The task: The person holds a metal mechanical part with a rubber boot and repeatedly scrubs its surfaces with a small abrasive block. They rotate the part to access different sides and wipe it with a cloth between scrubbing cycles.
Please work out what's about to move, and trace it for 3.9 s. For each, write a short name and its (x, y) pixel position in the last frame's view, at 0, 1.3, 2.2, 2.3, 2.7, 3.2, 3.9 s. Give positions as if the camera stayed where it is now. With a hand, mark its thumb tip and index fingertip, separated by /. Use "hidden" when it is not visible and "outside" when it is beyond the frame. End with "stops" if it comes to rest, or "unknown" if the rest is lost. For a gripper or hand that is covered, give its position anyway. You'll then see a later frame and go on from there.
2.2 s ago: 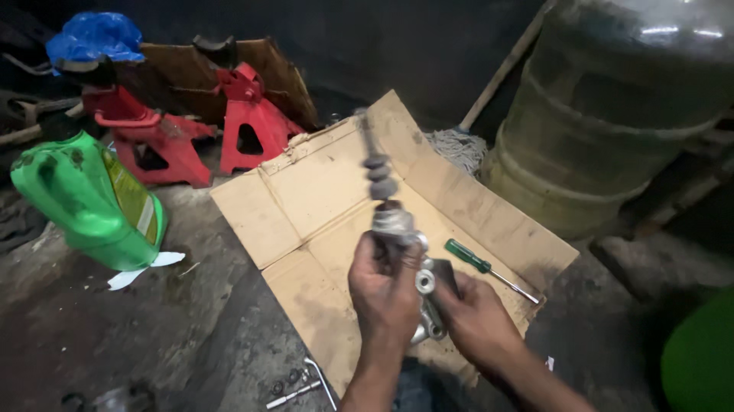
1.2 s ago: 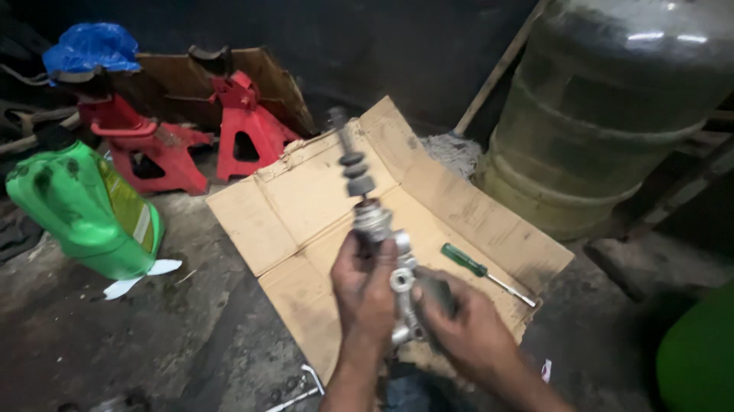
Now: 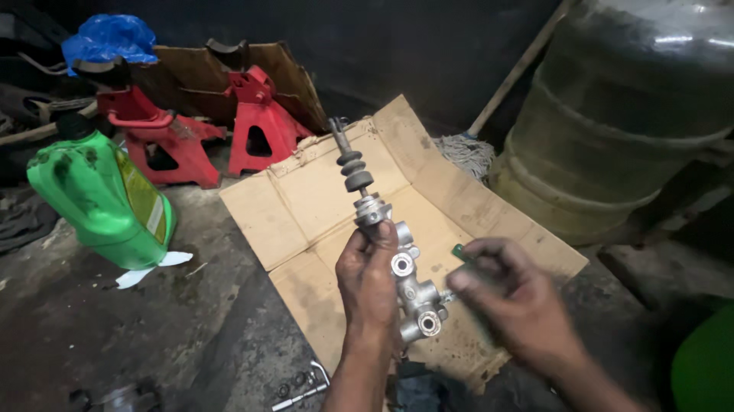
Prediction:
metal master cylinder with rubber boot: (382, 231) (365, 230) (356, 235) (337, 230) (424, 249) (391, 248) (373, 228)
dark green abrasive pad: (479, 286) (448, 317) stops
blue cloth rag: (424, 389) (472, 319) (501, 376) (429, 377) (435, 355) (489, 333) (435, 307)
left hand: (384, 224)/(391, 217) (369, 231)/(371, 220) (358, 223)/(366, 221) (315, 223)/(347, 219) (435, 254)/(427, 242) (359, 258)/(420, 243) (346, 233)/(390, 214)
right hand: (450, 273)/(458, 252) (477, 285)/(462, 294) (443, 346)/(446, 320) (454, 326)/(459, 311) (456, 311)/(433, 291) (483, 272)/(483, 261) (415, 348)/(417, 288)

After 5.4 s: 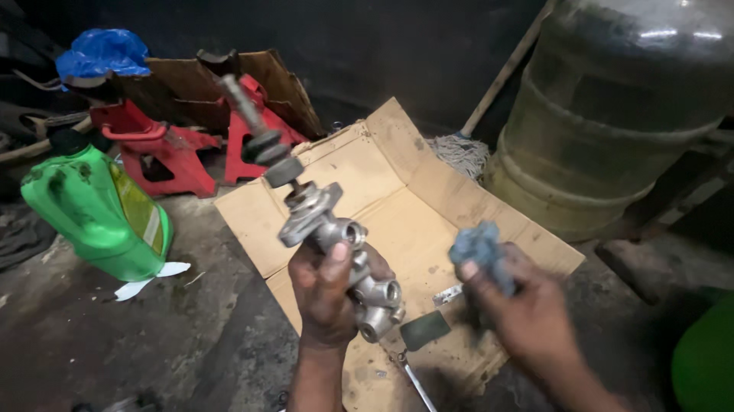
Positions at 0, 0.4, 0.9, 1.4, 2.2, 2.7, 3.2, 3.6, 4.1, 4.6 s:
metal master cylinder with rubber boot: (325, 229) (370, 230) (301, 214) (330, 232) (321, 242) (369, 244) (310, 243) (283, 238) (308, 239) (363, 238)
dark green abrasive pad: (424, 330) (464, 314) (490, 304) hidden hidden hidden hidden hidden hidden hidden
blue cloth rag: (482, 261) (404, 340) (412, 387) (412, 387) (412, 387) (412, 387) (412, 387) (412, 387) (451, 335) (405, 309)
green-handled screwdriver: (490, 276) (490, 276) (487, 272) (499, 223) (498, 318) (480, 346) (472, 280) (470, 344) (493, 282) (434, 347)
left hand: (343, 247)/(353, 235) (386, 251)/(390, 251) (271, 224)/(326, 213) (291, 226)/(363, 220) (286, 247)/(353, 236) (345, 229)/(390, 256) (288, 255)/(335, 240) (249, 245)/(310, 236) (272, 249)/(333, 243) (364, 234)/(382, 246)
right hand: (469, 274)/(468, 259) (437, 354)/(406, 312) (491, 305)/(492, 282) (479, 245)/(477, 253) (428, 317)/(440, 321) (450, 362)/(438, 322) (454, 268)/(445, 268) (477, 366)/(479, 358) (485, 304)/(481, 307) (427, 348)/(422, 311)

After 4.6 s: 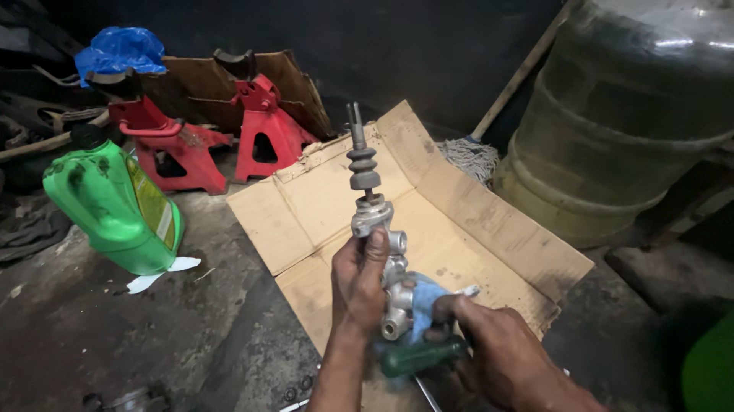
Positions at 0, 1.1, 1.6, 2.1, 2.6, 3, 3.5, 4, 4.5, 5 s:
metal master cylinder with rubber boot: (378, 237) (440, 263) (336, 275) (345, 278) (354, 272) (341, 275) (344, 275) (354, 274) (359, 274) (362, 272)
blue cloth rag: (427, 307) (491, 339) (467, 320) (446, 320) (411, 337) stops
green-handled screwdriver: (450, 348) (492, 258) (504, 261) (482, 270) (432, 370) (424, 411) stops
small flat metal blade: (468, 292) (468, 292) (468, 292) (468, 292) (437, 298) (436, 250) hidden hidden hidden hidden
left hand: (381, 233)/(397, 246) (452, 272)/(450, 256) (302, 266)/(341, 258) (347, 271)/(347, 269) (354, 266)/(365, 267) (328, 270)/(349, 269) (329, 273)/(349, 267) (344, 271)/(358, 267) (347, 273)/(363, 265) (348, 272)/(367, 264)
right hand: (441, 349)/(437, 312) (469, 274)/(468, 274) (492, 264)/(487, 273) (483, 277)/(490, 288) (450, 291)/(459, 280) (442, 269)/(449, 265) (390, 323)/(392, 295) (387, 317)/(393, 285) (394, 314)/(394, 290) (393, 311)/(394, 288)

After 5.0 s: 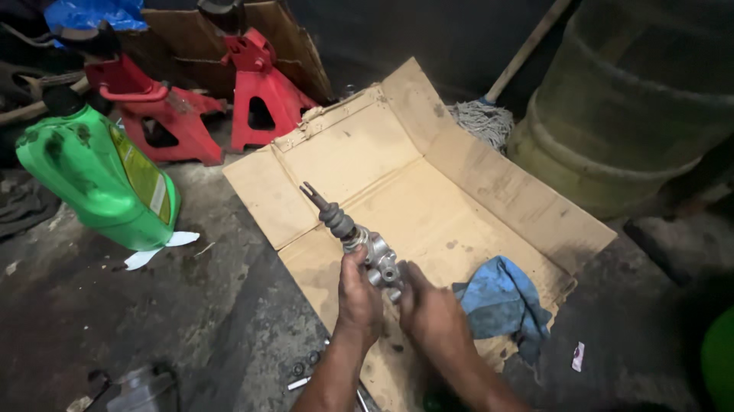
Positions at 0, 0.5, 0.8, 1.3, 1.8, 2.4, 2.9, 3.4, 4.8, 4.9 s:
metal master cylinder with rubber boot: (372, 250) (377, 252) (358, 249) (325, 231) (337, 229) (372, 240) (369, 240) (388, 245) (375, 239) (367, 245)
small flat metal blade: hidden hidden (422, 267) (422, 250) (402, 270) (440, 227) (433, 229) (445, 210) (466, 228) (450, 228)
left hand: (357, 250)/(377, 241) (366, 252)/(379, 243) (333, 243)/(363, 240) (271, 234)/(347, 219) (268, 198)/(353, 205) (319, 209)/(381, 222) (315, 216)/(382, 232) (332, 218)/(399, 240) (353, 228)/(368, 215) (350, 220)/(374, 207)
right hand: (406, 291)/(406, 266) (403, 290)/(405, 273) (424, 265)/(421, 259) (410, 259)/(407, 250) (397, 271)/(400, 254) (453, 229)/(442, 224) (433, 237)/(432, 218) (452, 219)/(450, 212) (465, 234)/(462, 235) (446, 243)/(439, 245)

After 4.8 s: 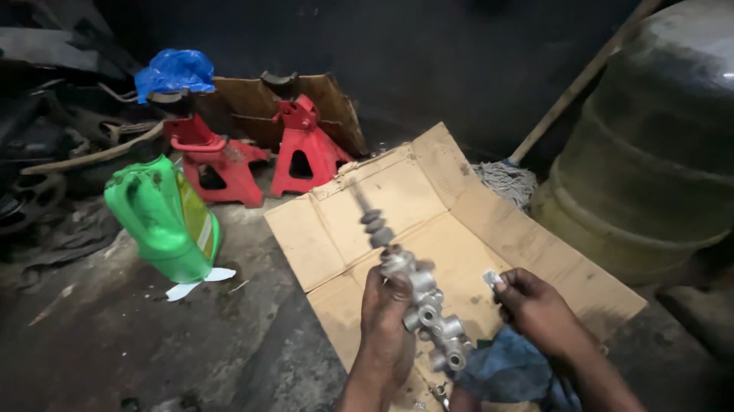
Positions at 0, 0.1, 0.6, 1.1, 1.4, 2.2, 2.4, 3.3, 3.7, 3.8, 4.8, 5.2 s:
metal master cylinder with rubber boot: (413, 286) (404, 291) (422, 275) (390, 271) (414, 275) (424, 288) (423, 286) (436, 292) (433, 287) (427, 287) (424, 291) (434, 298)
dark green abrasive pad: hidden (488, 296) (468, 309) (508, 306) hidden hidden hidden hidden hidden hidden hidden hidden
small flat metal blade: (494, 282) (479, 281) (452, 300) (471, 303) (470, 349) (444, 353) (445, 344) (437, 363) (447, 358) (444, 365) (448, 366) (449, 368)
left hand: (396, 275)/(407, 263) (392, 267)/(411, 256) (392, 268)/(419, 257) (366, 266)/(403, 262) (396, 261)/(440, 286) (393, 267)/(437, 286) (391, 264)/(436, 289) (396, 261)/(451, 283) (387, 259)/(444, 273) (385, 259)/(439, 279) (379, 268)/(433, 288) (393, 270)/(443, 292)
right hand: (493, 287)/(490, 289) (475, 295)/(468, 296) (458, 318)/(444, 335) (488, 312)/(470, 299) (484, 349)/(475, 333) (460, 361)/(455, 349) (465, 362)/(454, 347) (469, 380)/(456, 363) (468, 380)/(458, 363) (469, 379)/(458, 360) (473, 382)/(461, 368) (474, 383)/(462, 371)

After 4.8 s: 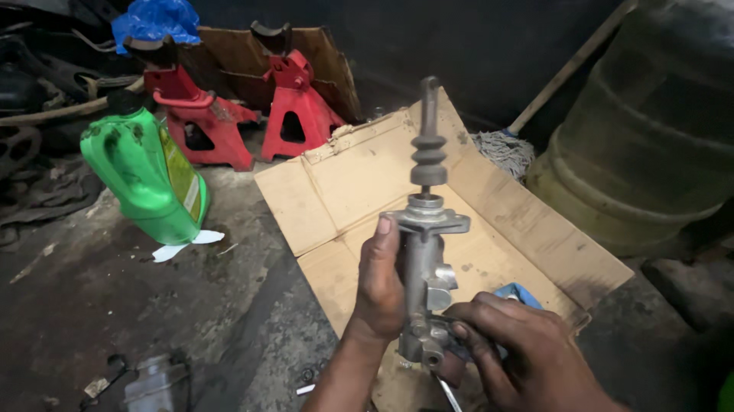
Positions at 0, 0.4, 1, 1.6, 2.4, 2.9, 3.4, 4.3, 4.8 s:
metal master cylinder with rubber boot: (423, 245) (433, 253) (376, 239) (361, 262) (397, 241) (436, 256) (436, 244) (418, 263) (428, 256)
dark green abrasive pad: hidden hidden hidden (466, 315) (419, 289) (444, 282) (425, 276) (482, 294) hidden
small flat metal blade: (443, 320) (444, 323) (466, 297) hidden hidden hidden hidden hidden hidden
left hand: (377, 220)/(432, 243) (392, 222)/(442, 248) (345, 219)/(393, 223) (359, 257)/(360, 244) (373, 248)/(410, 246) (420, 269)/(440, 255) (429, 260)/(455, 251) (393, 260)/(417, 242) (423, 256)/(444, 246)
right hand: (468, 336)/(456, 322) (468, 337)/(456, 326) (492, 322)/(470, 295) (486, 308)/(474, 291) (422, 331)/(436, 277) (432, 321)/(460, 265) (415, 310)/(449, 249) (460, 287)/(461, 255) (424, 314)/(440, 276)

